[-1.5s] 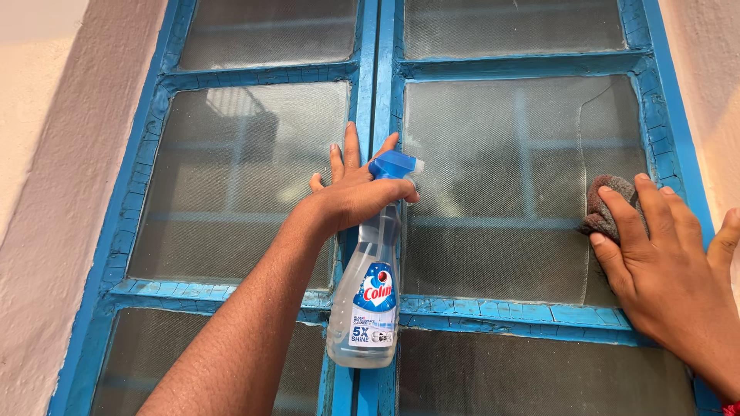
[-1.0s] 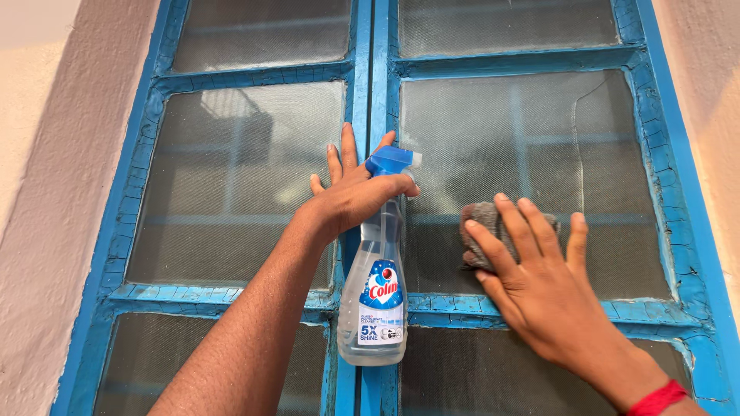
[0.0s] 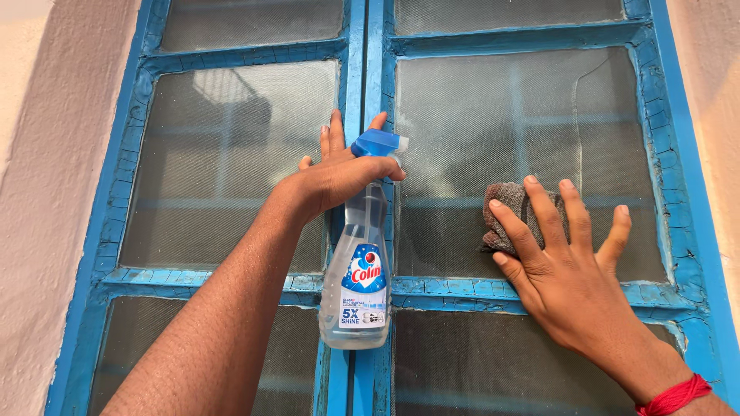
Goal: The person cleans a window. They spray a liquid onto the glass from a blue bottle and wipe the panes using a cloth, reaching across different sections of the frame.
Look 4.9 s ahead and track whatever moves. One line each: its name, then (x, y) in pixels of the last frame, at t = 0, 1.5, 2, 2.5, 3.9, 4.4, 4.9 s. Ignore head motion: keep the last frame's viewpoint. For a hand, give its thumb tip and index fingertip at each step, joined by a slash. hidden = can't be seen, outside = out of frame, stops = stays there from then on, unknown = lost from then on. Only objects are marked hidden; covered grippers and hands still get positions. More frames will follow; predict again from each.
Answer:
clear spray bottle with blue nozzle: (362, 244) (366, 256) (348, 256) (356, 222) (380, 229) (399, 210) (400, 202)
grey and maroon cloth: (518, 217) (437, 124) (430, 71) (530, 98) (599, 58) (596, 91) (488, 89)
left hand: (399, 180)/(379, 113) (400, 186)/(368, 117) (383, 196)/(359, 121) (393, 143)/(363, 62) (412, 154)/(373, 85) (433, 141)/(397, 69) (434, 140)/(398, 68)
right hand: (501, 264)/(496, 209) (420, 158)/(417, 114) (407, 90)/(406, 50) (521, 127)/(519, 82) (587, 77)/(599, 41) (578, 113)/(595, 73) (473, 116)/(479, 76)

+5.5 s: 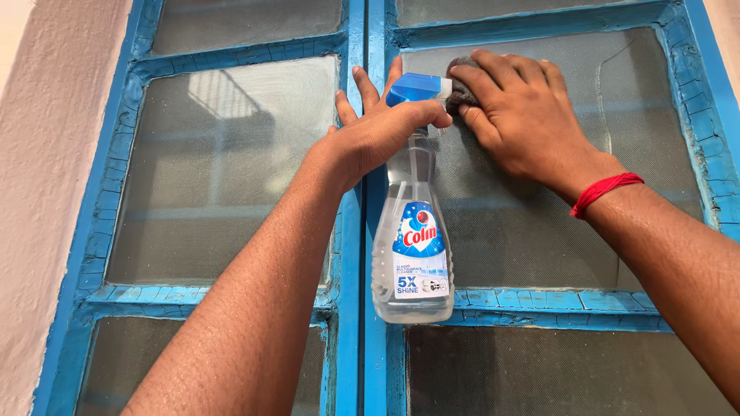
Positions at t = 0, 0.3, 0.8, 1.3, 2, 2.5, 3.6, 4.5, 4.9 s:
grey and maroon cloth: (474, 84) (465, 84) (476, 87) (480, 109) (576, 140) (624, 97) (520, 79) (443, 62) (454, 126)
right hand: (467, 114)/(460, 71) (441, 124)/(439, 72) (447, 125)/(449, 83) (437, 145)/(443, 96) (554, 180)/(567, 121) (601, 127)/(633, 75) (508, 110)/(524, 60) (430, 123)/(425, 51) (411, 189)/(415, 130)

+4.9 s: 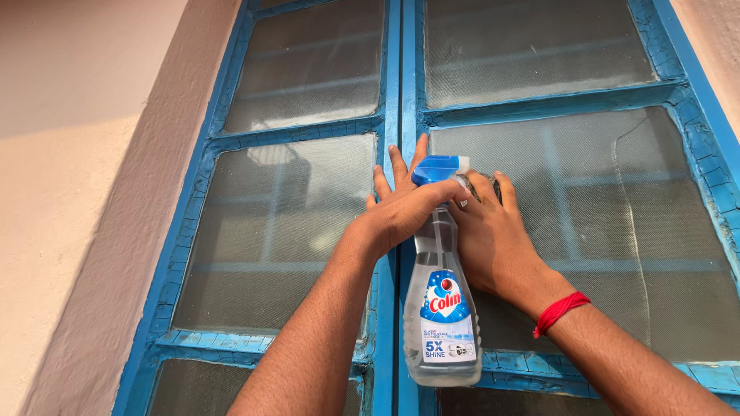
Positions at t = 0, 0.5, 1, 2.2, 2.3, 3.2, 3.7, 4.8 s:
clear spray bottle with blue nozzle: (441, 273) (434, 272) (427, 260) (572, 213) (556, 211) (406, 264) (419, 267) (413, 269)
grey and maroon cloth: (480, 194) (510, 277) (644, 181) (667, 272) (667, 273) (624, 139) (449, 146) (465, 262)
left hand: (461, 202)/(423, 138) (456, 198)/(398, 155) (464, 193)/(404, 157) (645, 124)/(605, 149) (625, 126)/(591, 149) (454, 185)/(454, 197) (439, 184)/(446, 185) (437, 179)/(451, 178)
right hand: (441, 250)/(444, 197) (501, 322)/(476, 265) (629, 214)/(643, 164) (644, 304)/(655, 249) (642, 303)/(657, 247) (605, 162)/(625, 118) (434, 180)/(431, 132) (472, 293)/(456, 239)

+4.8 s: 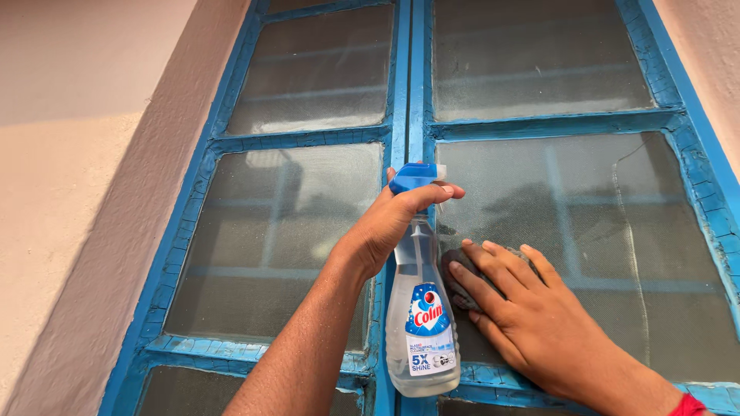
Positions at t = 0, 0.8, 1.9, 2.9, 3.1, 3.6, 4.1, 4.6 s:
clear spray bottle with blue nozzle: (420, 283) (421, 288) (407, 291) (412, 300) (411, 300) (408, 296) (419, 288) (408, 297)
grey and maroon cloth: (472, 277) (599, 208) (685, 290) (682, 265) (653, 190) (576, 134) (463, 186) (591, 307)
left hand: (449, 194)/(459, 193) (459, 203)/(456, 196) (458, 216)/(395, 182) (463, 224)/(455, 213) (461, 225)/(461, 216) (451, 218)/(461, 212) (443, 210)/(450, 197) (451, 225)/(457, 217)
right hand: (479, 309)/(463, 254) (586, 241)/(588, 189) (656, 335)/(684, 275) (658, 302)/(683, 248) (633, 216)/(662, 173) (543, 154)/(579, 119) (435, 220)/(442, 175) (576, 358)/(572, 291)

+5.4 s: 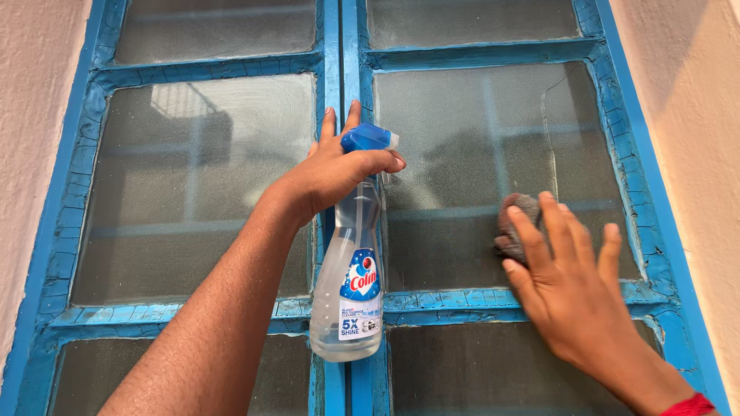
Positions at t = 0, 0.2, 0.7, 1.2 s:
grey and maroon cloth: (527, 226) (589, 213) (574, 148) (425, 227)
right hand: (510, 269)/(517, 212) (571, 250)/(590, 194) (559, 184)/(578, 134) (398, 268)/(399, 215)

